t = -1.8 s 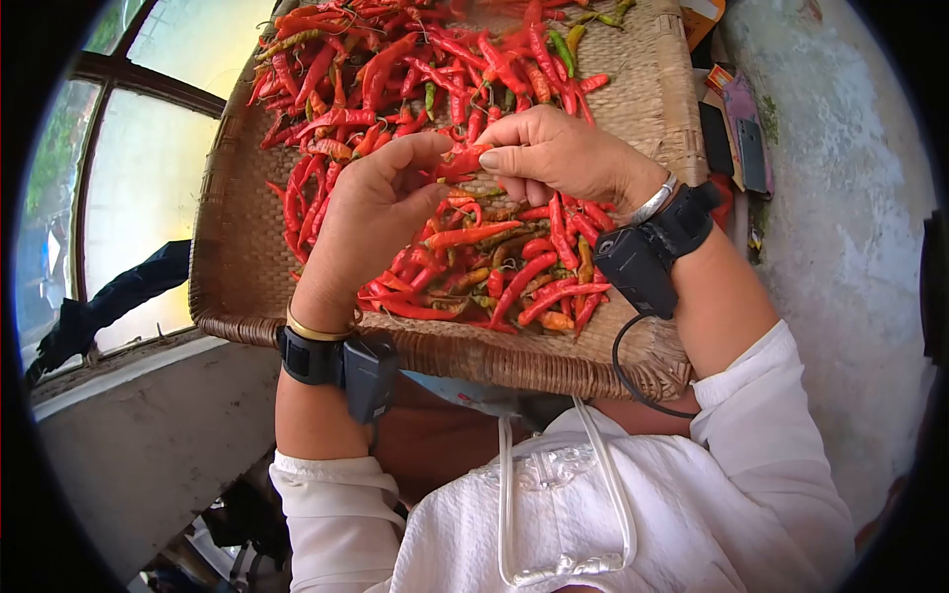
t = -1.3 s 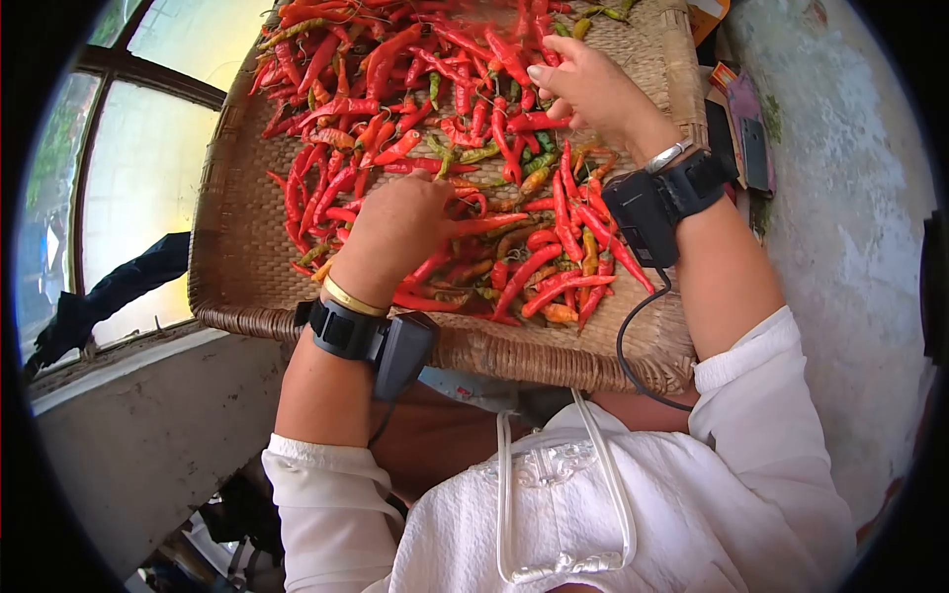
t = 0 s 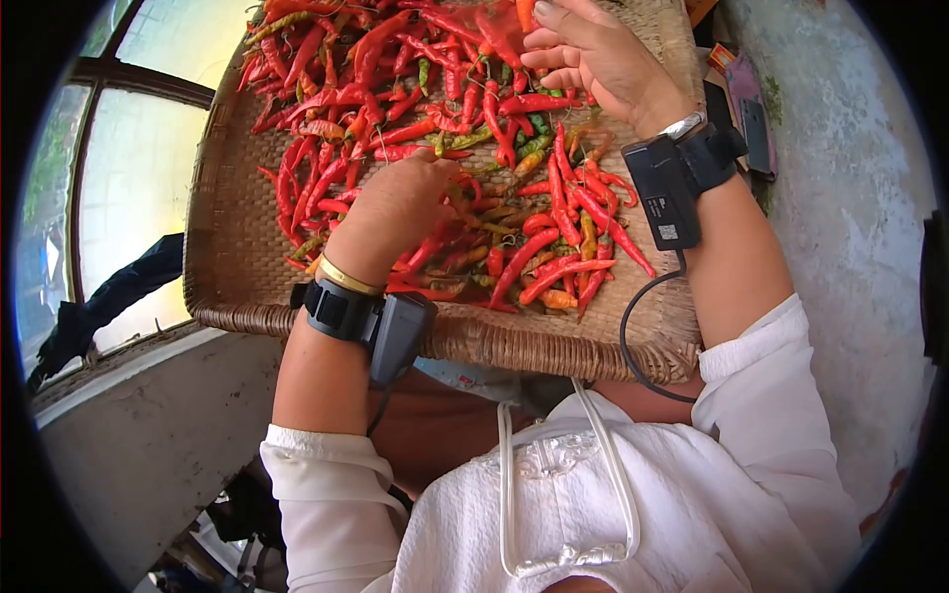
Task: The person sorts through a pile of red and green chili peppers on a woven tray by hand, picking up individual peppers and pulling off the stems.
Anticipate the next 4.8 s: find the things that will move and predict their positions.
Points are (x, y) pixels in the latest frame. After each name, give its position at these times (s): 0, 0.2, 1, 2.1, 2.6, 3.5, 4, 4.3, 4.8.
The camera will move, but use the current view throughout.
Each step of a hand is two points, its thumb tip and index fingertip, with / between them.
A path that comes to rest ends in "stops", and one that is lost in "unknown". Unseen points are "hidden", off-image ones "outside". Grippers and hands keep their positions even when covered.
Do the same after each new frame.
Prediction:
left hand: (442, 205)/(453, 169) (445, 200)/(459, 183) (450, 130)/(453, 129) (485, 200)/(483, 188) (491, 148)/(492, 146) (474, 175)/(465, 150) (487, 218)/(503, 203) (484, 203)/(488, 193) (505, 156)/(498, 158)
right hand: (544, 1)/(525, 13) (484, 90)/(479, 92) (471, 159)/(481, 171) (533, 229)/(526, 214) (511, 159)/(522, 156) (503, 80)/(500, 78) (537, 192)/(524, 178) (538, 168)/(529, 164) (499, 113)/(514, 119)

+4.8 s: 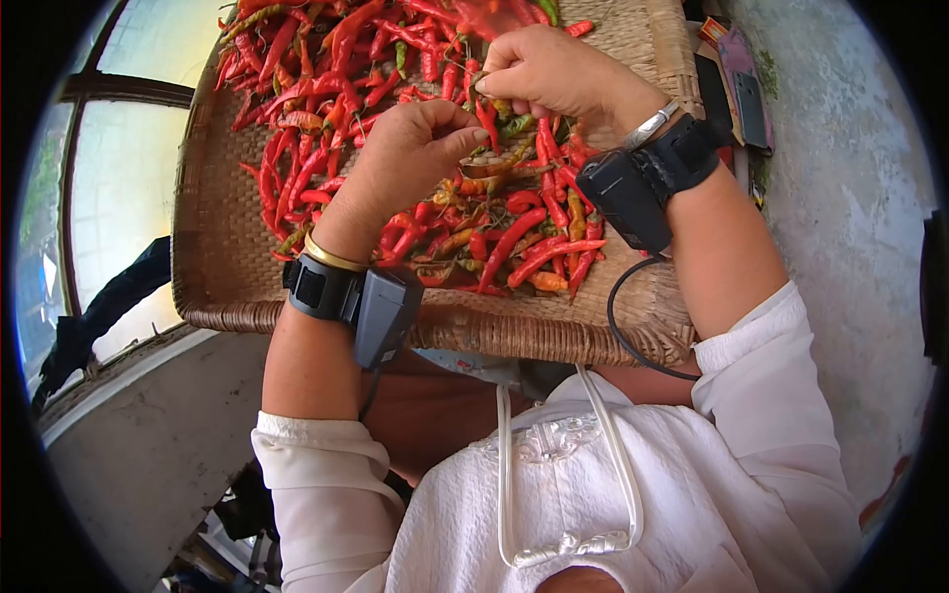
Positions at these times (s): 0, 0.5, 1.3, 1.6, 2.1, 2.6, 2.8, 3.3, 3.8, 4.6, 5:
small red chili pepper: (486, 122) (457, 142) (467, 142) hidden hidden hidden hidden hidden hidden hidden hidden
brownish orange chili pepper: hidden hidden hidden hidden hidden hidden hidden (473, 188) (476, 191) (458, 142) (445, 110)
left hand: (483, 135)/(477, 138) (431, 73)/(441, 99) (433, 96)/(438, 109) (362, 13)/(379, 24) (465, 175)/(471, 145) (480, 182)/(487, 170) (470, 168)/(472, 160) (475, 187)/(449, 170) (477, 196)/(450, 185) (463, 198)/(457, 189) (432, 88)/(442, 99)
right hand: (474, 90)/(492, 96) (433, 116)/(431, 130) (456, 124)/(468, 136) (495, 161)/(492, 139) (529, 196)/(519, 175) (508, 162)/(516, 147) (509, 140)/(522, 133) (500, 19)/outside (514, 199)/(510, 176) (492, 194)/(483, 170) (472, 134)/(473, 121)

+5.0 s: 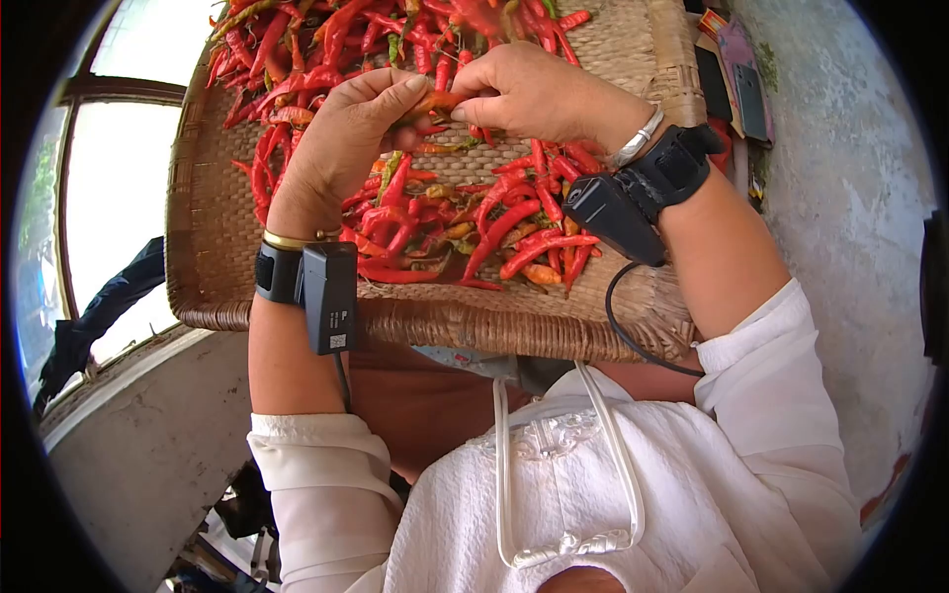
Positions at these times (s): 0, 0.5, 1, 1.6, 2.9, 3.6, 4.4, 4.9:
left hand: (422, 80)/(432, 91) (395, 87)/(407, 82) (398, 57)/(408, 59) (495, 212)/(502, 178) (417, 174)/(398, 159) (436, 143)/(420, 140) (414, 150)/(402, 138) (439, 140)/(440, 107)
right hand: (464, 126)/(465, 113) outside (456, 129)/(475, 130) (482, 21)/(478, 40) outside (453, 111)/(430, 86) outside (481, 85)/(476, 71)

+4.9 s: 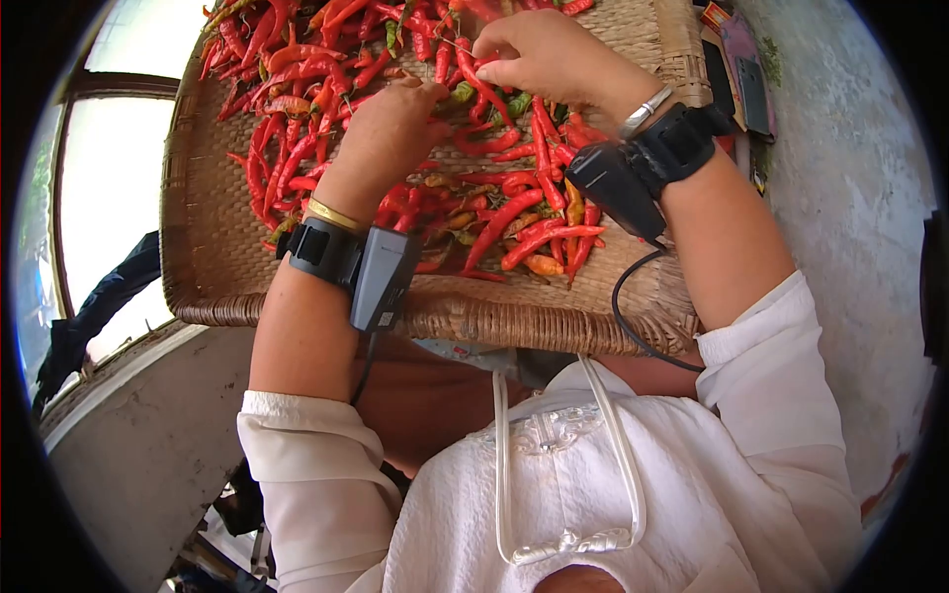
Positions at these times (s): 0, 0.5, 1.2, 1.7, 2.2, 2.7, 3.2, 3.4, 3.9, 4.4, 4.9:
light green chili pepper: (455, 96) (448, 113) (424, 40) (435, 34) hidden hidden hidden hidden hidden hidden hidden
thick red chili pepper: hidden hidden hidden hidden hidden hidden (423, 99) (439, 122) (467, 6) hidden hidden
left hand: (439, 129)/(440, 94) (439, 130)/(433, 113) (422, 65)/(416, 74) (412, 45)/(426, 47) (398, 117)/(382, 113) (421, 165)/(405, 151) (414, 54)/(420, 73) (423, 65)/(426, 84) (365, 75)/(359, 75) (307, 115)/(276, 89) (359, 98)/(298, 55)
right hand: (483, 72)/(478, 58) (466, 108)/(470, 109) (459, 19)/(465, 33) (432, 87)/(438, 85) outside (453, 115)/(449, 103) (443, 150)/(450, 140) (437, 106)/(443, 85) outside (456, 39)/(457, 46) (449, 70)/(450, 74)

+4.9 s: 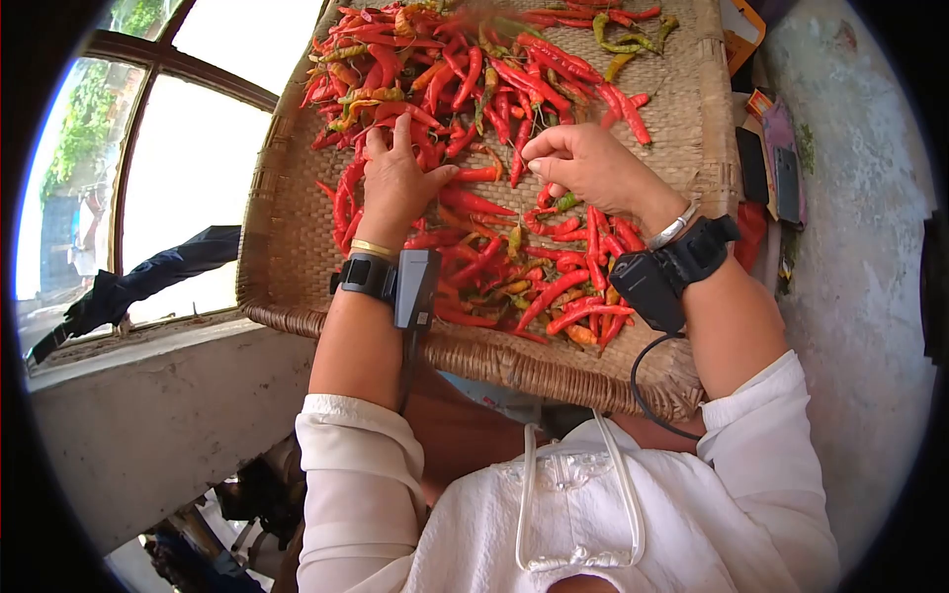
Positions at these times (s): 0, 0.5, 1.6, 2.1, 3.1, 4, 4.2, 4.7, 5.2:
wrinkled red chili pepper: hidden hidden (523, 186) (526, 204) (528, 210) (600, 121) (621, 128) (588, 132) (551, 196)
bunch of red and green chili peppers: hidden hidden hidden hidden hidden (347, 151) (510, 223) (544, 288) (533, 284)
left hand: (446, 165)/(399, 114) (470, 167)/(455, 143) (362, 63)/(331, 15) (412, 65)/(381, 18) (386, 58)/(373, 11) (405, 51)/outside (477, 165)/(475, 107) (500, 284)/(534, 225) (528, 204)/(525, 176)
right hand: (530, 165)/(529, 165) (531, 169)/(531, 165) (534, 198)/(544, 190) (539, 210)/(544, 203) (542, 211)/(547, 204) (612, 131)/(620, 128) (632, 135)/(640, 133) (604, 138)/(614, 134) (557, 219)/(564, 204)

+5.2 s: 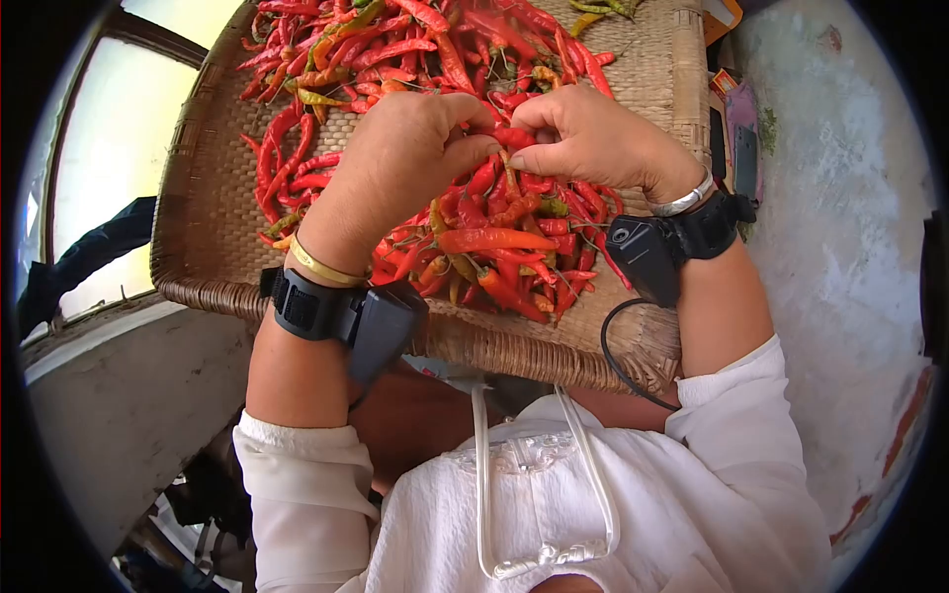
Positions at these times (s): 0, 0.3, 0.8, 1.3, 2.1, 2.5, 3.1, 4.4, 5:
wrinkled red chili pepper: (512, 139) (545, 9) hidden hidden hidden hidden hidden hidden hidden
left hand: (484, 147)/(483, 116) (466, 135)/(453, 113) (467, 184)/(455, 175) (505, 161)/(505, 148) (483, 164)/(482, 153) (485, 183)/(471, 177) (481, 116)/(475, 100) (471, 155)/(473, 140) (505, 228)/(495, 205)
right hand: (519, 166)/(525, 152) (579, 9)/(557, 13) (498, 199)/(489, 183) (518, 119)/(501, 120) outside (487, 144)/(479, 126) (482, 178)/(491, 165) (501, 179)/(506, 168) (511, 73)/(511, 56)

